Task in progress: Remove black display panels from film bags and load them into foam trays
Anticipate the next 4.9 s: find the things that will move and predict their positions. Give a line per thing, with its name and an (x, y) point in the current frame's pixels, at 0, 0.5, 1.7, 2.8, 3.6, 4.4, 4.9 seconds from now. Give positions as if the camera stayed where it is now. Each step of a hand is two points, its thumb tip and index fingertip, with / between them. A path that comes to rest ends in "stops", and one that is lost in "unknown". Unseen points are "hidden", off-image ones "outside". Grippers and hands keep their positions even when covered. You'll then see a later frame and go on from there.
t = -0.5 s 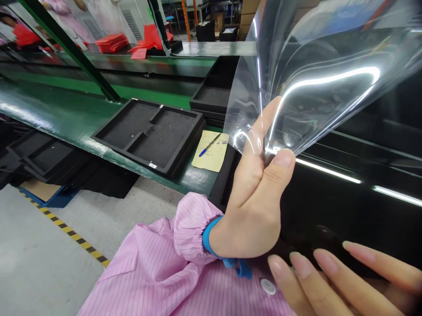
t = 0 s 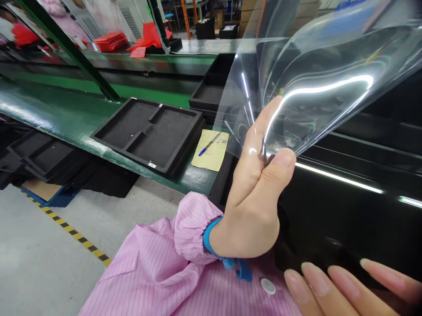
black display panel with clear film: (349, 197) (344, 178) (284, 181) stops
yellow sticker sheet: (210, 150) (210, 150) (204, 134) (289, 154) hidden (209, 150) (207, 150)
left hand: (293, 140)/(325, 90) (247, 139)/(303, 147) (190, 131)/(197, 136) (269, 176)/(294, 177) unknown

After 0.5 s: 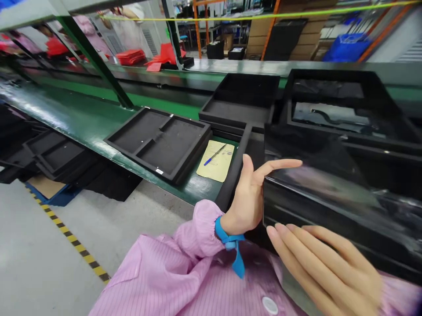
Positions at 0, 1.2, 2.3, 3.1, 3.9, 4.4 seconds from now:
black display panel with clear film: (343, 197) (286, 196) stops
yellow sticker sheet: (216, 161) (213, 146) (290, 174) hidden (214, 160) (212, 160)
left hand: (253, 155)/(303, 166) (200, 143)/(206, 147) (273, 190)/(294, 193) unknown

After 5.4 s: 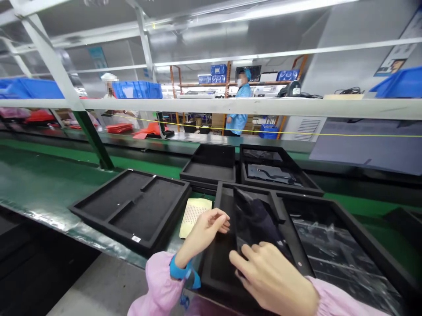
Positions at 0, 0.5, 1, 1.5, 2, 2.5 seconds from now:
black display panel with clear film: (258, 226) (240, 180) (204, 146) (220, 166) stops
black foam tray: (211, 163) (211, 163) (211, 163) (211, 163) (216, 161) (218, 147)
left hand: (230, 213)/(229, 220) (222, 179)/(224, 177) (190, 142)/(191, 142) (211, 165)/(210, 167) (208, 181)/(210, 175) (208, 151)/(205, 146)
right hand: (244, 270)/(234, 261) (257, 219)/(250, 222) (280, 198)/(272, 186) (280, 200)/(273, 192) (279, 204)/(271, 201) (280, 205)/(272, 204)

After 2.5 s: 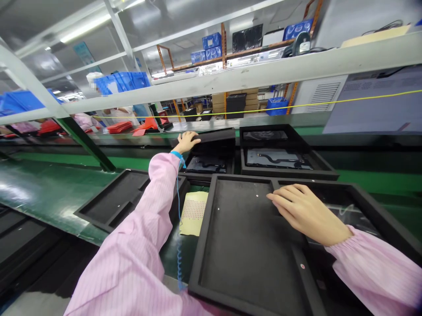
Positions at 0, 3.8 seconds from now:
black display panel with clear film: (353, 224) (247, 261)
black foam tray: (211, 136) (208, 154)
left hand: (199, 142)/(197, 138) (202, 227)/(195, 200)
right hand: (277, 200)/(269, 199) outside

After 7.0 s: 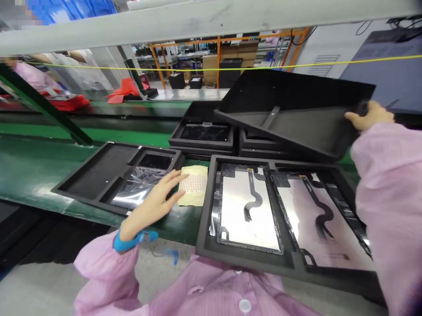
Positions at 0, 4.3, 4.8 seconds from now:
black display panel with clear film: (245, 207) (318, 233) (266, 226)
black foam tray: (290, 112) (280, 115) (280, 115)
left hand: (183, 191)/(187, 176) (274, 268)/(251, 196) (230, 237)/(216, 190)

